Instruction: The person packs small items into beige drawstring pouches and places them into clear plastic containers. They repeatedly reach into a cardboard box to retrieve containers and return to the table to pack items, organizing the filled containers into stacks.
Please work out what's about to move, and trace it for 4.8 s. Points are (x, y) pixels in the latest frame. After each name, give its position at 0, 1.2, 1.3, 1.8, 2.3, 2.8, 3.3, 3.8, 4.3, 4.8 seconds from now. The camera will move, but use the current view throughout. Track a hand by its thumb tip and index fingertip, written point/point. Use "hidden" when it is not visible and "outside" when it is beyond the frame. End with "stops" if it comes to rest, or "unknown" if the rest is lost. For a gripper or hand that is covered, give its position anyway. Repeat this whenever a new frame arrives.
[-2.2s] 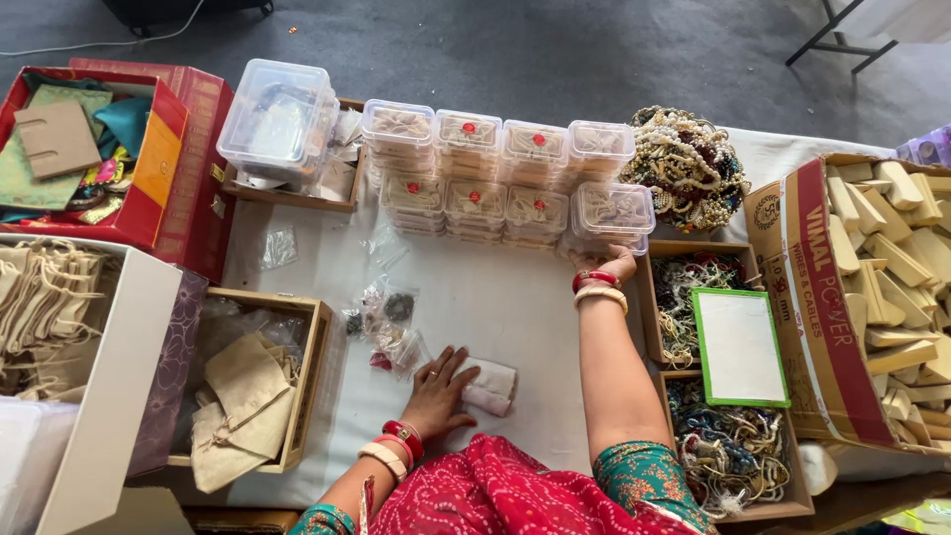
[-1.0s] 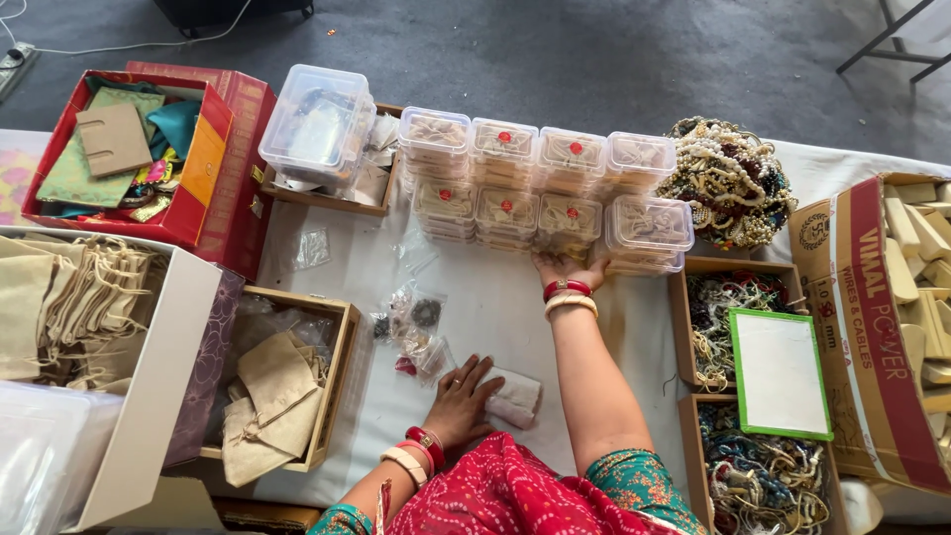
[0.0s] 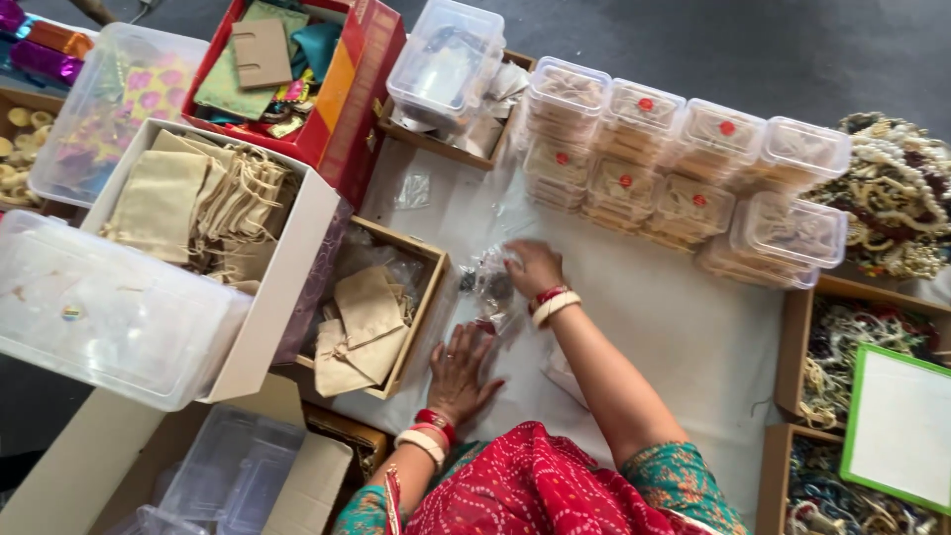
beige drawstring pouch: (367, 305) (367, 305) (367, 305) (367, 305) (367, 305) (367, 305) (367, 305) (368, 328) (540, 380) (545, 417)
white pouch in clear wrapper: (562, 372) (562, 372) (562, 372) (569, 371) (552, 367) (562, 374) (565, 384) (556, 397) (587, 419) (587, 419)
small empty clear plastic bag: (413, 190) (413, 190) (413, 190) (397, 181) (382, 262) (392, 275) stops
crumpled clear plastic bag: (502, 245) (380, 298) (391, 295) stops
left hand: (500, 379)/(482, 333) (442, 309)/(429, 293) (436, 250)/(419, 233) (443, 203)/(403, 180) (421, 288)/(403, 270) (509, 349)/(510, 329) (453, 347)/(450, 336) (368, 329)/(365, 327) (539, 394)/(540, 403) (559, 458)/(540, 373)
right hand: (504, 263)/(504, 247) (478, 329)/(477, 310) (511, 347)/(513, 331) (583, 397)/(591, 384) (556, 394)/(576, 357) (574, 402)/(582, 366) (579, 405)/(581, 368) (579, 396)/(579, 366) (539, 394)/(540, 394) (548, 398)/(543, 389)

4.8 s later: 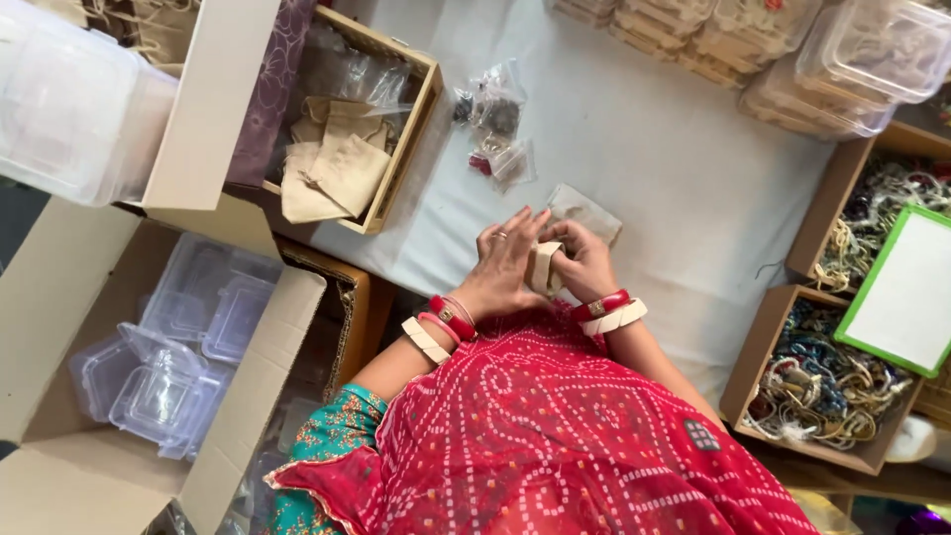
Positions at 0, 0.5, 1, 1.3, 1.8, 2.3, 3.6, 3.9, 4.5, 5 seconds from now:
beige drawstring pouch: (544, 267) (470, 210) (520, 202) (545, 220) (561, 227) (565, 244) (572, 207) (578, 204) (596, 195) (584, 194)
small clear packet of pale beads: (511, 162) (492, 158) (569, 185) (570, 212) (582, 216) hidden hidden hidden hidden hidden
left hand: (553, 305)/(544, 216) (493, 223)/(457, 171) (530, 214)/(516, 160) (544, 221)/(559, 177) (576, 252)/(572, 186) (575, 258)/(587, 241) (526, 167)/(532, 177) (542, 153)/(546, 158) (574, 224)/(589, 194) (586, 203)/(579, 196)
right hand: (550, 247)/(545, 238) (507, 190)/(492, 155) (581, 179)/(581, 167) (566, 213)/(575, 205) (583, 226)/(582, 207) (581, 258)/(569, 246) (671, 207)/(662, 212) (676, 198)/(667, 198) (641, 217)/(632, 216) (601, 209)/(610, 190)

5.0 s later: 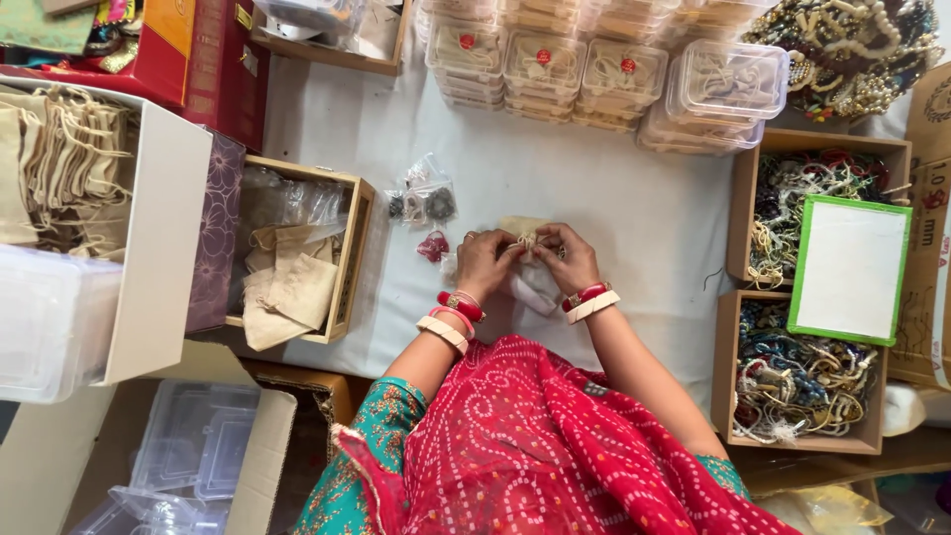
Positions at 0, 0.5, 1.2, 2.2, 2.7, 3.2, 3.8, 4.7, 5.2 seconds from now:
beige drawstring pouch: (523, 236) (522, 235) (524, 233) (551, 205) (546, 198) (537, 207) (552, 217) (590, 215) (587, 212)
clear plastic container: hidden hidden hidden hidden hidden hidden (342, 372) (568, 222) (569, 218)
orange-brown cardboard box with flaps: (178, 453) (178, 453) (178, 453) (178, 453) (129, 520) (210, 420) stops
left hand: (522, 248)/(514, 242) (515, 239)/(486, 215) (513, 231)/(500, 216) (181, 396)/(184, 397) (280, 434)/(277, 421) (323, 422)/(324, 418) (265, 386)/(266, 382) (548, 237)/(536, 205) (537, 224)/(537, 193)
right hand: (537, 250)/(541, 230) (536, 240)/(550, 214) (527, 248)/(533, 224) (554, 217)/(565, 188) (551, 214)/(564, 185) (543, 221)/(552, 190) (554, 225)/(576, 202) (588, 221)/(615, 218) (573, 226)/(600, 215)

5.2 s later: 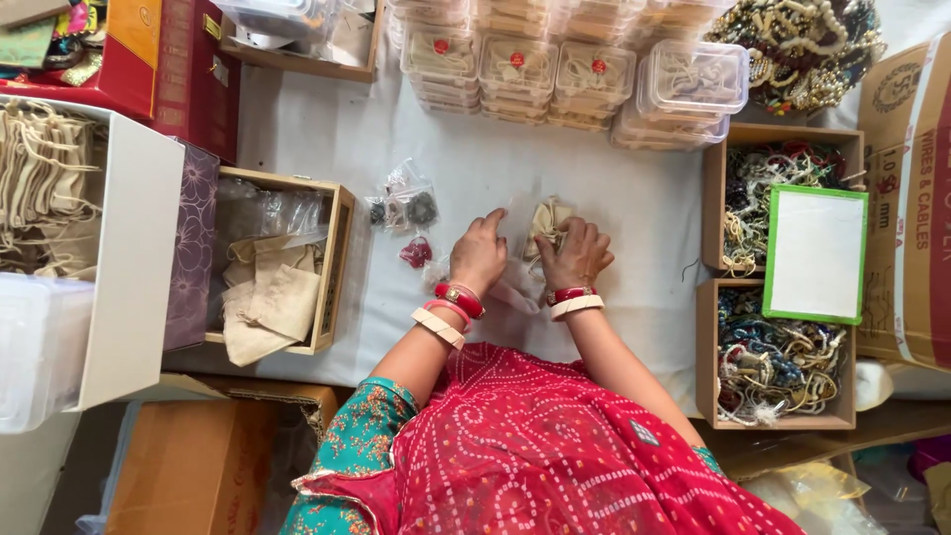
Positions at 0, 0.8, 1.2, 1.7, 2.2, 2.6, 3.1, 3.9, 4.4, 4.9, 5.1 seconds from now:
beige drawstring pouch: (550, 226) (545, 219) (549, 228) (546, 225) (549, 223) (549, 224) (547, 236) (556, 232) (547, 235) (544, 245) (550, 239)
left hand: (501, 240)/(500, 210) (538, 270)/(543, 243) (544, 265)/(550, 232) (549, 261)/(551, 235) (549, 247)/(542, 232) (549, 255)/(550, 242) (536, 281)/(529, 258) (550, 227)/(548, 222) (545, 267)/(552, 251) (511, 235)/(480, 203) (520, 241)/(505, 211)
right hand: (536, 239)/(562, 228) (575, 204)/(555, 180) (569, 217)/(574, 210) (564, 222)/(563, 218) (572, 235)/(572, 232) (568, 223)/(569, 223) (562, 210)/(561, 202) (564, 225)/(568, 209) (552, 208)/(554, 195) (557, 229)/(555, 222) (577, 227)/(565, 212)

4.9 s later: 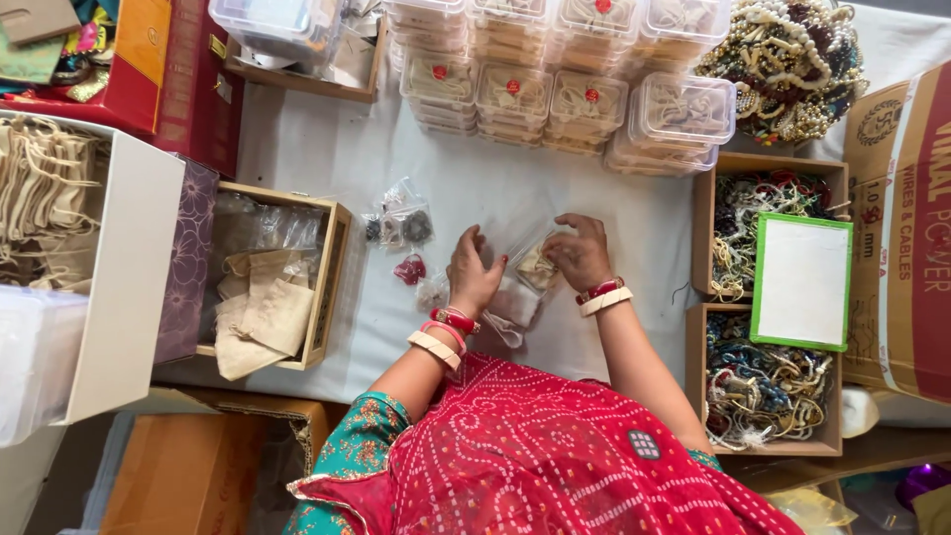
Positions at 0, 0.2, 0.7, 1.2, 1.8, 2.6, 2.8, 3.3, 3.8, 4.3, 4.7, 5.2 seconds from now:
beige drawstring pouch: (538, 267) (544, 261) (549, 260) (540, 244) (537, 235) (433, 94) (418, 85) (433, 72) (433, 72) (433, 72) hidden hidden
clear plastic container: (528, 257) (538, 257) (547, 262) (540, 244) (537, 235) (433, 94) (418, 85) (433, 72) (433, 72) (433, 72) hidden hidden
white pouch in clear wrapper: (514, 308) (514, 308) (514, 308) (514, 308) (514, 308) (514, 308) (514, 308) (514, 308) (498, 292) (505, 305) (510, 312) (522, 311)
left hand: (506, 257)/(475, 226) (515, 263)/(500, 234) (539, 306)/(531, 268) (531, 288)/(527, 242) (515, 257)/(519, 242) (480, 336)/(468, 294) (480, 339)/(470, 298) (483, 338)/(474, 298) (466, 309)/(454, 291) (493, 310)/(489, 278) (495, 291)/(505, 275) (511, 307)/(510, 285)
right hand: (551, 252)/(549, 245) (570, 250)/(559, 235) (589, 270)/(560, 255) (556, 269)/(556, 246) (554, 264)/(554, 243) (443, 130)/(453, 94) (428, 115)/(433, 80) (450, 186)/(452, 169) (516, 297)/(520, 275) (596, 367)/(585, 337) outside outside

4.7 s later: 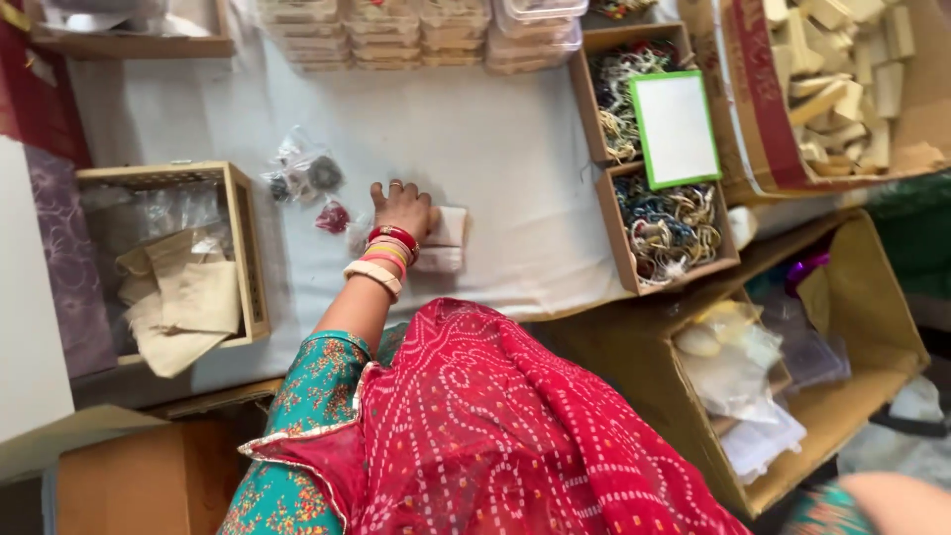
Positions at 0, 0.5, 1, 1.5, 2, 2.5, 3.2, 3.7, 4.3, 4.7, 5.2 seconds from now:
white pouch in clear wrapper: (441, 236) (453, 224) (479, 222) (480, 148) (453, 184) (412, 239) stops
orange-brown cardboard box with flaps: (134, 479) (134, 479) (134, 479) (134, 479) outside outside outside outside outside outside outside
left hand: (421, 218)/(425, 200) (442, 226)/(433, 207) (474, 234)/(467, 214) (379, 251)/(361, 240) (85, 532)/outside (179, 502)/outside (100, 481)/(69, 496) outside outside outside outside
right hand: (816, 450)/(796, 369) (855, 363)/(875, 260) (609, 219)/(598, 117) (508, 159)/(504, 142) unknown

